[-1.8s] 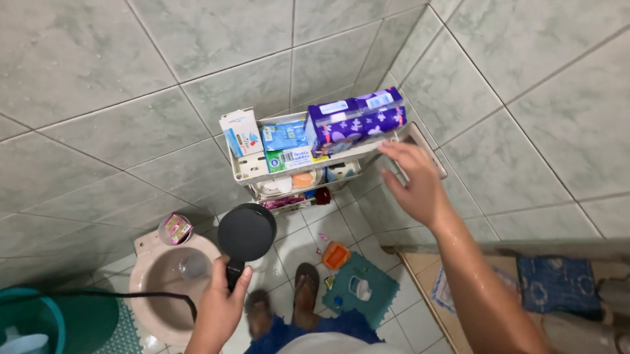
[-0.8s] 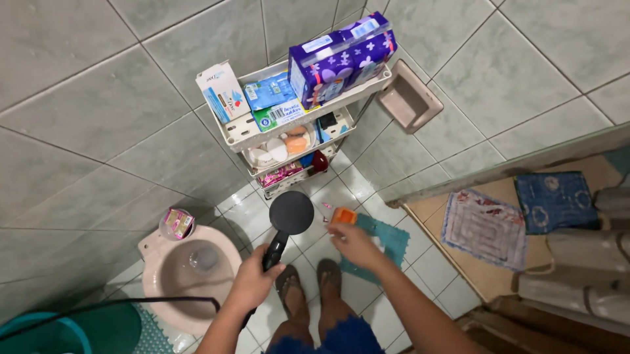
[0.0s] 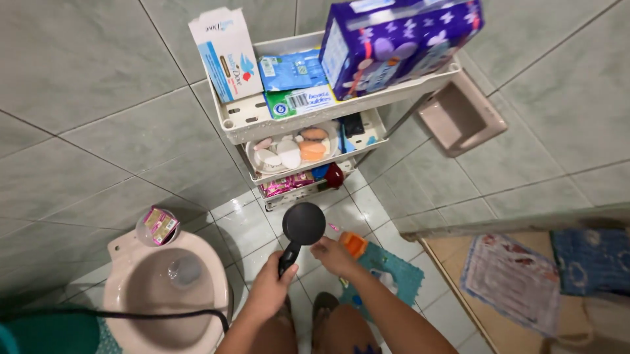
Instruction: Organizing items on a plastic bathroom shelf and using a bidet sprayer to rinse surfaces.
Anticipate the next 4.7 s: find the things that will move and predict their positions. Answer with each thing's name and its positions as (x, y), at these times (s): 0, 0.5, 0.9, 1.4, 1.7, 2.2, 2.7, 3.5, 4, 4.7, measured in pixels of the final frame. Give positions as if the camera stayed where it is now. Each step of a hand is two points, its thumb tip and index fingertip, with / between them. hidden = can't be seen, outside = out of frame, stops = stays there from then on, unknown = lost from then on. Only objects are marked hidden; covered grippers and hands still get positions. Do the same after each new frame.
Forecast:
black handheld shower head with hose: (303, 226) (294, 223) (307, 227) (314, 232) (306, 236) (305, 238) (321, 230) (328, 207) (359, 202) (372, 218)
blue scrub brush: (320, 172) (320, 172) (320, 172) (320, 172) (320, 172) (318, 168) (321, 170) (364, 210) (383, 273) (401, 295)
dark red cloth: (335, 176) (335, 176) (335, 176) (335, 176) (335, 176) (335, 176) (343, 198) (356, 234) (376, 305) (376, 305)
left hand: (295, 266)/(282, 253) (294, 259)/(278, 254) (296, 261)/(284, 250) (297, 261)/(287, 248) (292, 268)/(279, 255) (288, 266)/(281, 249) (307, 258)/(297, 244) (308, 236)/(301, 221) (334, 229)/(326, 213) (325, 237)/(333, 222)
right hand: (312, 250)/(312, 247) (310, 218)/(305, 217) (302, 201)/(297, 204) (294, 185)/(296, 197) (295, 186)/(299, 180) (305, 173)/(311, 161) (319, 176)/(322, 164) (366, 228)/(375, 219) (390, 299)/(402, 291) (411, 328)/(423, 318)

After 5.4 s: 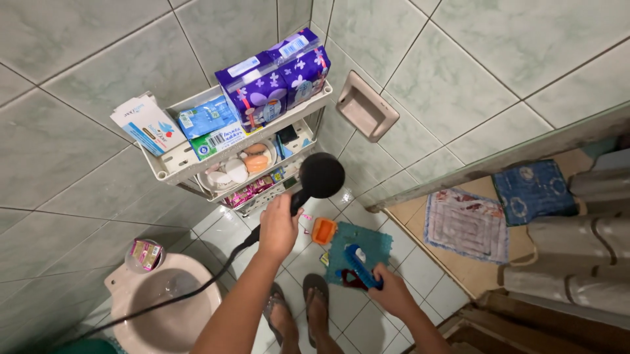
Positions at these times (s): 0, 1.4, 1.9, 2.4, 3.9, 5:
black handheld shower head with hose: (320, 177) (312, 218) (280, 234) (333, 254) (320, 222) (298, 197)
blue scrub brush: (361, 266) (364, 270) (363, 271) (373, 274) (381, 265) (369, 260)
left hand: (303, 211)/(291, 198) (284, 247)/(281, 233) (259, 266)/(251, 256) (299, 268)/(304, 257) (291, 254)/(293, 241) (272, 243)/(272, 224)
right hand: (372, 289)/(381, 280) (379, 292)/(387, 281) (379, 294)/(386, 282) (386, 297)/(394, 285) (395, 288)/(403, 279) (383, 283)/(391, 270)

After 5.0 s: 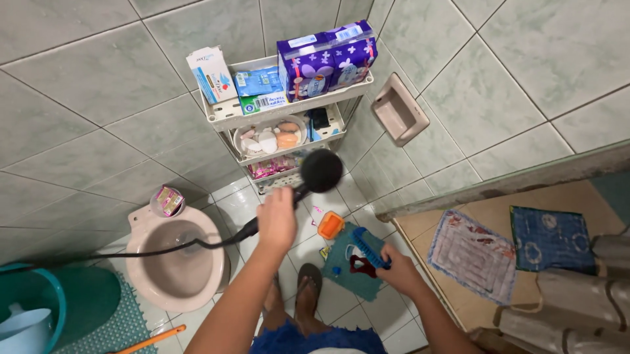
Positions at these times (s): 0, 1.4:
black handheld shower head with hose: (319, 172) (307, 223)
left hand: (286, 208)/(290, 191) (279, 240)/(280, 231)

